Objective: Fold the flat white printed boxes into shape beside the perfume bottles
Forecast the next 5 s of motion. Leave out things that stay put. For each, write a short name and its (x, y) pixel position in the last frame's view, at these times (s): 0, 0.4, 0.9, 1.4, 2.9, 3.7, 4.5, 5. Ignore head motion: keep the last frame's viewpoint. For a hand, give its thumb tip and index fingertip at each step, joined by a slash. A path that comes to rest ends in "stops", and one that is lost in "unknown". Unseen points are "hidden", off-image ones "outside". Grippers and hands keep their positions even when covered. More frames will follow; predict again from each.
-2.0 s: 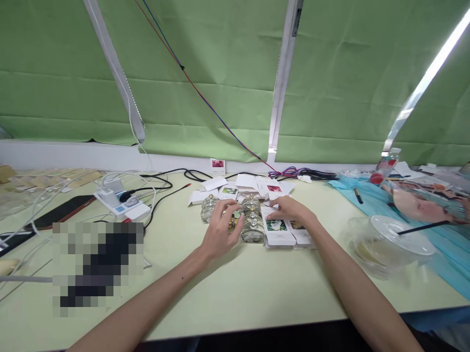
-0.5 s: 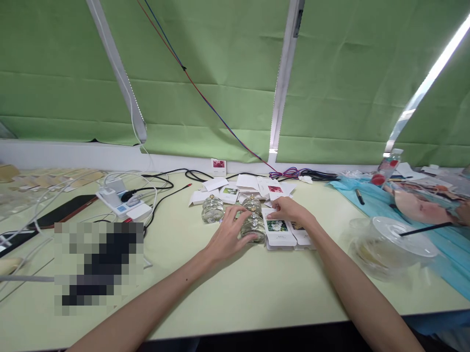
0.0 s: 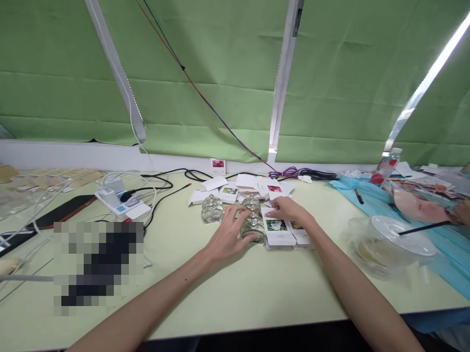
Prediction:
plain white cardboard box insert: (286, 188) (286, 188) (286, 188) (286, 188) (286, 188) (282, 176) (241, 195) (242, 196)
left hand: (255, 233)/(255, 214) (255, 233)/(256, 216) (254, 230)/(256, 216) (254, 230)/(256, 218) (255, 231)/(255, 219) (251, 226)/(252, 217) (236, 211)/(231, 195) (237, 211)/(231, 197)
right hand: (267, 216)/(276, 214) (266, 215)/(275, 213) (265, 213)/(274, 213) (268, 209)/(275, 211) (288, 191)/(287, 187) (286, 168)/(283, 169) (247, 187)/(244, 188) (247, 193)/(245, 186)

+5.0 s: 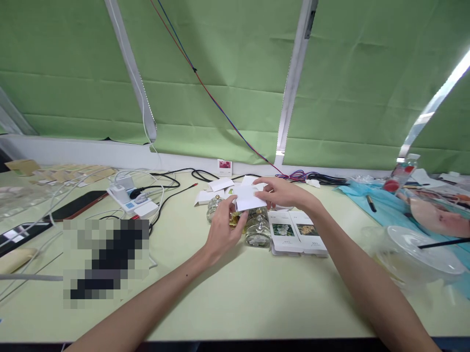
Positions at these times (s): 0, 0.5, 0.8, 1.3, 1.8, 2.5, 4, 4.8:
left hand: (243, 212)/(238, 198) (243, 215)/(240, 199) (239, 213)/(236, 198) (239, 214)/(238, 200) (240, 210)/(236, 195) (242, 210)/(241, 203) (244, 211)/(242, 202) (249, 220)/(248, 200)
right hand: (255, 195)/(252, 187) (248, 191)/(250, 196) (253, 220)/(247, 196) (257, 206)/(249, 198) (256, 201)/(253, 197) (255, 208)/(252, 196) (259, 205)/(252, 197) (263, 203)/(252, 195)

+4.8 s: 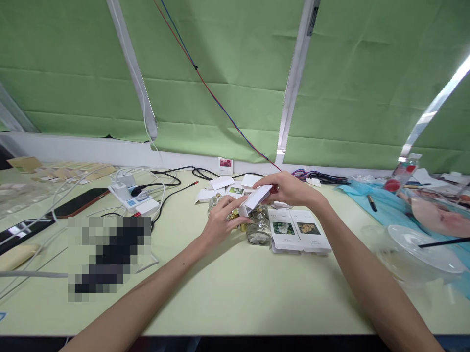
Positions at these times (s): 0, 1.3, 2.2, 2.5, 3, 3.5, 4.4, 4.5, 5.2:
plain white cardboard box insert: (256, 199) (252, 206) (247, 207) (246, 207) stops
left hand: (250, 218)/(249, 198) (253, 228)/(247, 191) (251, 227)/(241, 189) (251, 225)/(242, 189) (253, 225)/(244, 188) (254, 227)/(244, 187) (255, 226)/(243, 189) (255, 226)/(242, 189) (255, 225)/(241, 186)
right hand: (264, 201)/(253, 193) (260, 214)/(243, 195) (259, 224)/(239, 192) (251, 210)/(241, 191) (248, 208)/(240, 195) (248, 207)/(240, 198) (245, 204)/(239, 198) (245, 203)/(238, 198) (242, 200)/(239, 203)

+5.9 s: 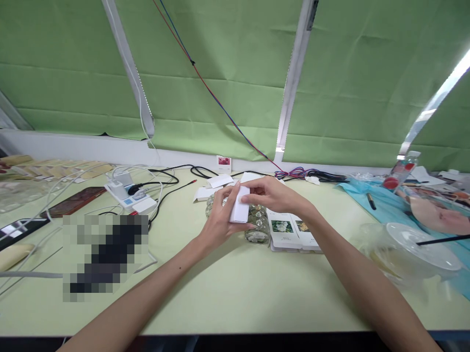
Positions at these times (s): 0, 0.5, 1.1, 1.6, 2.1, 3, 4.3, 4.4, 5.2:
plain white cardboard box insert: (240, 204) (240, 205) (237, 205) (236, 203) (232, 200) (214, 192) (219, 191) stops
left hand: (253, 223)/(238, 183) (251, 222)/(239, 183) (251, 218)/(238, 182) (247, 213)/(236, 180) (243, 207)/(232, 177) (218, 185)/(210, 173) (216, 182)/(230, 181) stops
right hand: (237, 199)/(235, 201) (237, 199)/(237, 202) (235, 197)/(239, 203) (233, 195)/(239, 202) (232, 190)/(228, 188) (229, 202)/(229, 181) (237, 201)/(214, 190) (237, 200)/(214, 190) (238, 207)/(216, 190)

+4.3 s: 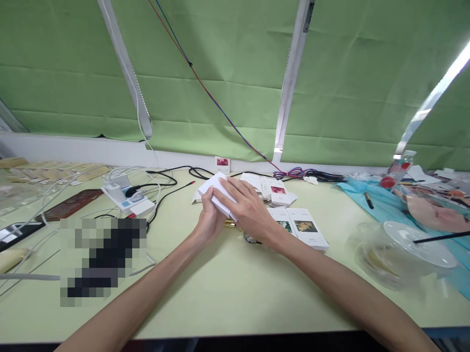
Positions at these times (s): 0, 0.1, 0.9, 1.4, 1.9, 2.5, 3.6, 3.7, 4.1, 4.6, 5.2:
plain white cardboard box insert: (217, 193) (217, 193) (219, 194) (224, 193) (226, 192) (228, 194) (229, 193) stops
left hand: (214, 183)/(228, 182) (214, 183)/(229, 182) (216, 182)/(231, 184) (221, 185)/(229, 184) (213, 183)/(213, 172) (209, 182)/(216, 183) (209, 182)/(216, 189) (209, 182)/(216, 189) (209, 182)/(216, 189) (208, 182)/(215, 189) (209, 184)/(222, 186)
right hand: (235, 202)/(212, 191) (235, 201)/(212, 191) (237, 208)/(214, 191) (235, 206)/(219, 186) (226, 202)/(216, 185) (226, 205)/(216, 188) (220, 206)/(220, 190) (221, 206)/(221, 189) (222, 203)/(222, 189) (224, 201)/(222, 189) (230, 197)/(228, 190)

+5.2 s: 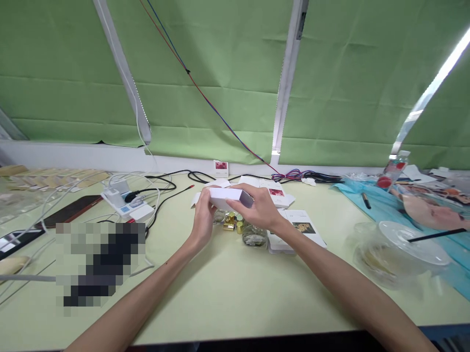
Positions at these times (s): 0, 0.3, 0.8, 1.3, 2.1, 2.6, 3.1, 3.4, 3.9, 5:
plain white cardboard box insert: (231, 196) (245, 195) (282, 185) (284, 186) (292, 181) (293, 181) (295, 180) (301, 177) (296, 179) (275, 197)
white printed box with red flower picture: (278, 197) (278, 197) (278, 197) (278, 197) (283, 198) (283, 199) (280, 198) (277, 181) (261, 174) (239, 187)
left hand: (208, 188)/(220, 190) (214, 190)/(223, 186) (238, 205)/(240, 207) (257, 214)/(260, 214) (275, 206)/(279, 199) (278, 205)/(279, 200) (276, 196)/(279, 197) (269, 183)/(275, 185) (257, 169)/(263, 166) (217, 189)/(218, 192)
right hand: (228, 201)/(226, 194) (248, 191)/(249, 188) (289, 177)/(288, 179) (287, 181)/(287, 182) (294, 180)/(295, 179) (294, 180)/(295, 178) (297, 179)/(298, 177) (301, 178)/(304, 172) (294, 181)/(298, 174) (273, 201)/(270, 190)

